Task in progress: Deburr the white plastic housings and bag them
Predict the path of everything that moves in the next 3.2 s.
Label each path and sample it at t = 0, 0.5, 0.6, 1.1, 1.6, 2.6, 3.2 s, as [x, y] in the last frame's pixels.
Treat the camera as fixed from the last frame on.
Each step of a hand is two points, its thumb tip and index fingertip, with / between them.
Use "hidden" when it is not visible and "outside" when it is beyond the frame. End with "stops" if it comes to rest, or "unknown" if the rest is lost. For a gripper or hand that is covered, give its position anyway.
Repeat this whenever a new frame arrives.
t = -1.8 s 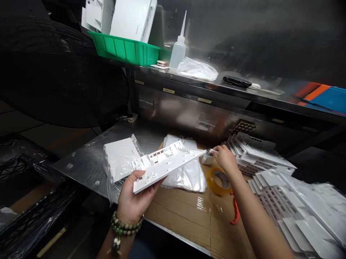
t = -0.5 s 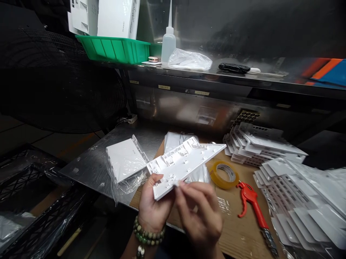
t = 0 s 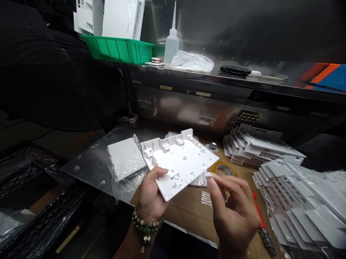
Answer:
white plastic housing: [180, 163] [182, 168] [183, 168] [170, 172] [170, 181] [193, 202] [194, 203]
small white wiping pad: [208, 175] [172, 207] [167, 209] [245, 195] [229, 192] [218, 177] [208, 175]
left hand: [168, 169]/[166, 154] [176, 175]/[184, 159] [177, 175]/[187, 158] [139, 183]/[155, 153] [139, 189]/[159, 164] [183, 218]/[178, 167] [193, 218]/[187, 169]
right hand: [209, 183]/[211, 178] [179, 212]/[172, 204] [180, 213]/[172, 205] [245, 202]/[247, 197] [232, 201]/[231, 194] [224, 184]/[225, 176] [212, 184]/[212, 175]

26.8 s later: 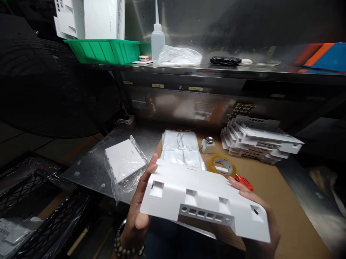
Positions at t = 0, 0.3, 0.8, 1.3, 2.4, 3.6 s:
small white wiping pad: [222, 169] [222, 169] [219, 166] [219, 168] [169, 207] [214, 220]
white plastic housing: [204, 198] [205, 200] [166, 185] hidden hidden [186, 179]
left hand: [137, 215]/[155, 167] [131, 201]/[155, 165] [141, 180]/[148, 167] unknown
right hand: [241, 209]/[241, 196] [242, 213]/[244, 198] [218, 166]/[217, 164] [223, 170]/[223, 166] [175, 211]/[175, 206] [212, 217]/[214, 217]

